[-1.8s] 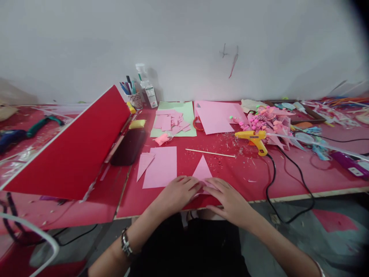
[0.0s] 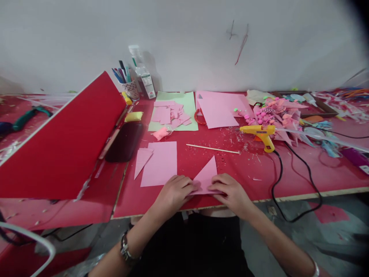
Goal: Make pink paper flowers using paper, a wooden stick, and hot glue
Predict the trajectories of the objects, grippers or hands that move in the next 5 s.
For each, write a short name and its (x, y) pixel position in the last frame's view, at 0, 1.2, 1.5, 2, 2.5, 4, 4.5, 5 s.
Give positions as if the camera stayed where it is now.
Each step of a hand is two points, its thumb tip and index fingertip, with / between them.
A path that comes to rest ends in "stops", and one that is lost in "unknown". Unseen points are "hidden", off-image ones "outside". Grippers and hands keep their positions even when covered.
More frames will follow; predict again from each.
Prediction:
pink paper folded into a triangle: (206, 177) (207, 173) (205, 176) (204, 175) (205, 176) (202, 167) (202, 169) (204, 171)
left hand: (196, 192)/(199, 188) (190, 191)/(205, 186) (184, 197)/(198, 189) (174, 198)/(190, 188) (171, 198)/(186, 188) (201, 176)/(202, 161) (202, 173)/(202, 158) (201, 174)/(202, 158)
right hand: (212, 192)/(207, 190) (208, 184)/(213, 186) (210, 184)/(208, 175) (209, 194)/(194, 188) (230, 197)/(214, 189) (213, 160)/(208, 157) (214, 155)/(211, 151) (214, 162)/(209, 159)

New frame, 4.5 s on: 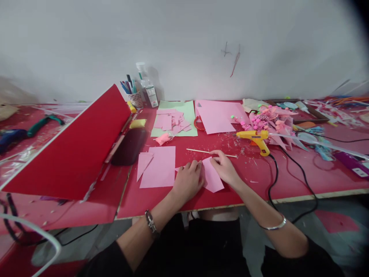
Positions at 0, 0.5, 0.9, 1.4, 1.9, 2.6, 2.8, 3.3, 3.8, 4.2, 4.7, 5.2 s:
pink paper folded into a triangle: (202, 172) (204, 174) (205, 176) (204, 175) (203, 176) (203, 182) (195, 173) (195, 173) (195, 170) (201, 177) (205, 189) (201, 179)
pink paper strip: (213, 176) (211, 178) (212, 177) (214, 176) (220, 179) (212, 161) (184, 132) (174, 118) stops
left hand: (202, 177)/(202, 162) (201, 178)/(202, 162) (201, 177)/(202, 162) (202, 176)/(202, 161) (207, 179)/(203, 162) (205, 164)/(200, 173) (179, 137)/(176, 145) (175, 122)/(173, 117) (190, 178)/(194, 156) (192, 201)/(202, 179) (192, 197)/(202, 192) (193, 195)/(201, 187)
right hand: (213, 159)/(210, 155) (213, 166)/(209, 162) (212, 171)/(210, 163) (215, 175)/(214, 167) (222, 182)/(216, 178) (213, 167)/(210, 162) (204, 174)/(207, 157) (203, 180)/(204, 161) (200, 178)/(200, 156) (215, 179)/(203, 179) (223, 187)/(210, 189) (215, 189)/(209, 187)

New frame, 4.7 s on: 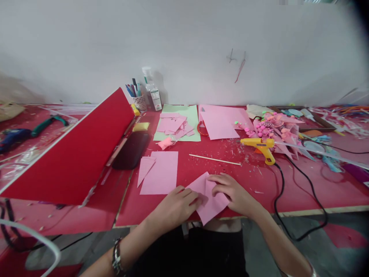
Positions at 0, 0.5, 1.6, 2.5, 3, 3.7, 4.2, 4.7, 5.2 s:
pink paper folded into a triangle: (208, 198) (204, 187) stops
left hand: (194, 206)/(204, 201) (195, 204)/(203, 195) (192, 187)/(190, 192) (193, 185)/(190, 187) (191, 195)/(202, 182) (184, 196)/(200, 179) (186, 198)/(201, 179) (187, 199)/(200, 175) (187, 199)/(199, 172)
right hand: (227, 197)/(213, 198) (218, 198)/(212, 196) (216, 186)/(217, 192) (215, 184)/(216, 190) (214, 182)/(215, 188) (200, 205)/(188, 199) (214, 202)/(206, 196) (236, 201)/(227, 192) (217, 193)/(217, 172)

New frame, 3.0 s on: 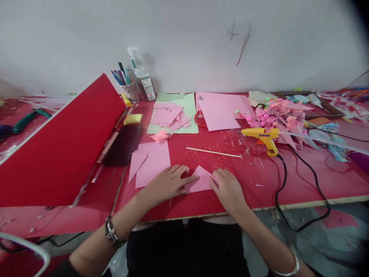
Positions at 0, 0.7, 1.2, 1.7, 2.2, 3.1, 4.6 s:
pink paper folded into a triangle: (201, 180) (201, 178) (200, 180) (202, 180) (202, 181) (200, 172) (182, 128)
left hand: (188, 190)/(200, 177) (181, 192)/(198, 174) (183, 194)/(198, 174) (184, 195)/(197, 170) (184, 195)/(197, 167) (195, 169)/(201, 158) (182, 135)/(183, 140)
right hand: (213, 176)/(214, 183) (197, 201)/(185, 195) (213, 198)/(204, 191) (236, 196)/(226, 186) (215, 189)/(215, 166) (211, 164)/(208, 168) (196, 135)/(196, 127)

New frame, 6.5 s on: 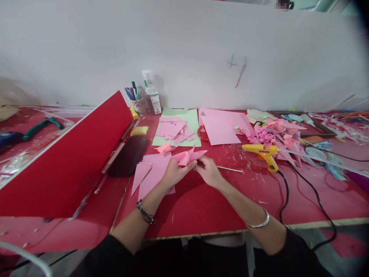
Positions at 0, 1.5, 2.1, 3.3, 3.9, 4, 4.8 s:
left hand: (194, 161)/(194, 161) (189, 155)/(189, 163) (193, 158)/(190, 165) (181, 153)/(184, 159) (182, 153)/(187, 160) (188, 155)/(187, 166) (195, 161)/(193, 167)
right hand: (192, 163)/(190, 164) (196, 157)/(192, 157) (200, 153)/(196, 157) (195, 161)/(194, 166) (199, 155)/(200, 162) (198, 156)/(199, 163) (196, 158)/(198, 167)

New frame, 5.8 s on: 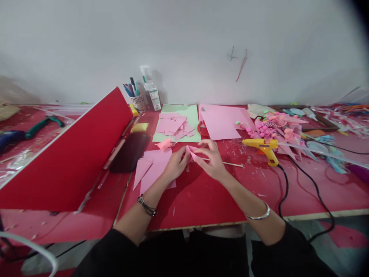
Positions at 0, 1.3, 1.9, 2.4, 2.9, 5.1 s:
left hand: (192, 153)/(192, 157) (187, 150)/(185, 150) (196, 157)/(193, 160) (193, 154)/(191, 159) (188, 149)/(186, 161) unknown
right hand: (196, 157)/(193, 154) (196, 157)/(198, 158) (196, 157)/(196, 154) (196, 156)/(197, 166) (196, 161)/(190, 151) (195, 155)/(197, 160)

